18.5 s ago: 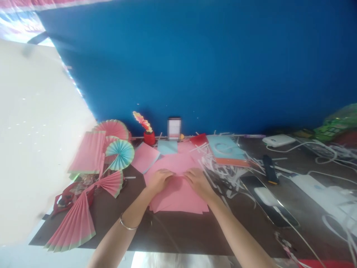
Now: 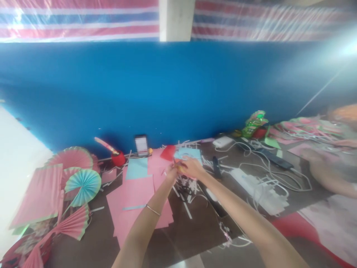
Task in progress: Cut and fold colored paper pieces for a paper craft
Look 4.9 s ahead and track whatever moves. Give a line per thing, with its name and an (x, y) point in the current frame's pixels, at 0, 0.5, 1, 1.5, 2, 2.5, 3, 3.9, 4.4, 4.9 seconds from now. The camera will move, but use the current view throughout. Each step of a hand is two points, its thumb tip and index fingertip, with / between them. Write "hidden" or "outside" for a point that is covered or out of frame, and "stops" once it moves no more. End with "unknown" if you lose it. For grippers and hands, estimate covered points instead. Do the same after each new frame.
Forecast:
yellow paper sheet: hidden (181, 165) (179, 164) (182, 161) (187, 158) (192, 154) (150, 177) (139, 196) stops
left hand: (179, 168)/(179, 163) (180, 168)/(179, 163) (181, 168)/(181, 163) (176, 157)/(183, 160) (173, 154)/(181, 158) (185, 155)/(189, 155) (140, 183)/(141, 172) (125, 217)/(132, 214) (126, 212)/(128, 214) (127, 211)/(127, 214)
right hand: (179, 167)/(180, 165) (181, 165)/(182, 165) (181, 166)/(182, 164) (181, 163)/(183, 163) (187, 162)/(184, 162) (204, 147)/(201, 148) (162, 182)/(158, 180) (149, 209)/(150, 212) (150, 205)/(150, 206) (149, 205)/(153, 207)

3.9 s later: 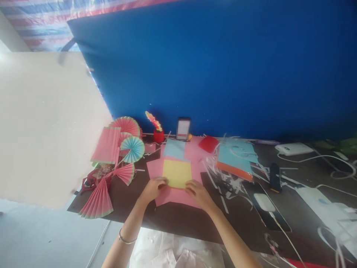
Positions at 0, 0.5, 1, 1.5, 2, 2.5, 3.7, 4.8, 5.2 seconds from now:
left hand: (164, 186)/(170, 186) (164, 182)/(165, 184) (165, 182)/(164, 184) (165, 183)/(163, 185) (164, 183)/(164, 184) (166, 186)/(165, 186) (165, 185)/(163, 188) (173, 201)/(177, 188) (176, 203)/(178, 189)
right hand: (186, 188)/(186, 191) (187, 185)/(187, 186) (186, 185)/(189, 188) (186, 185)/(189, 188) (186, 185)/(188, 187) (185, 188)/(185, 187) (184, 186)/(186, 188) (185, 186)/(184, 183) (181, 198)/(177, 187)

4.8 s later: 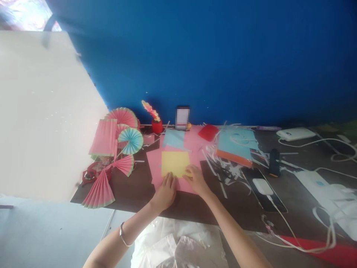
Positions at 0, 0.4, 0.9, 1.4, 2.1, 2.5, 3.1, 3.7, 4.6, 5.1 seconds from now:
left hand: (173, 189)/(177, 177) (176, 191)/(178, 178) (174, 189)/(174, 176) (175, 190)/(175, 177) (179, 189)/(180, 175) (180, 189)/(180, 176) (159, 186)/(158, 174) (161, 180)/(166, 180) (163, 175)/(168, 175) (171, 174)/(174, 174)
right hand: (184, 175)/(184, 172) (181, 186)/(177, 176) (192, 186)/(189, 176) (187, 176)/(189, 178) (187, 175)/(191, 180) (186, 175)/(192, 170) (194, 176)/(195, 166) (185, 178)/(182, 178) (182, 176)/(179, 179) (180, 174)/(179, 177)

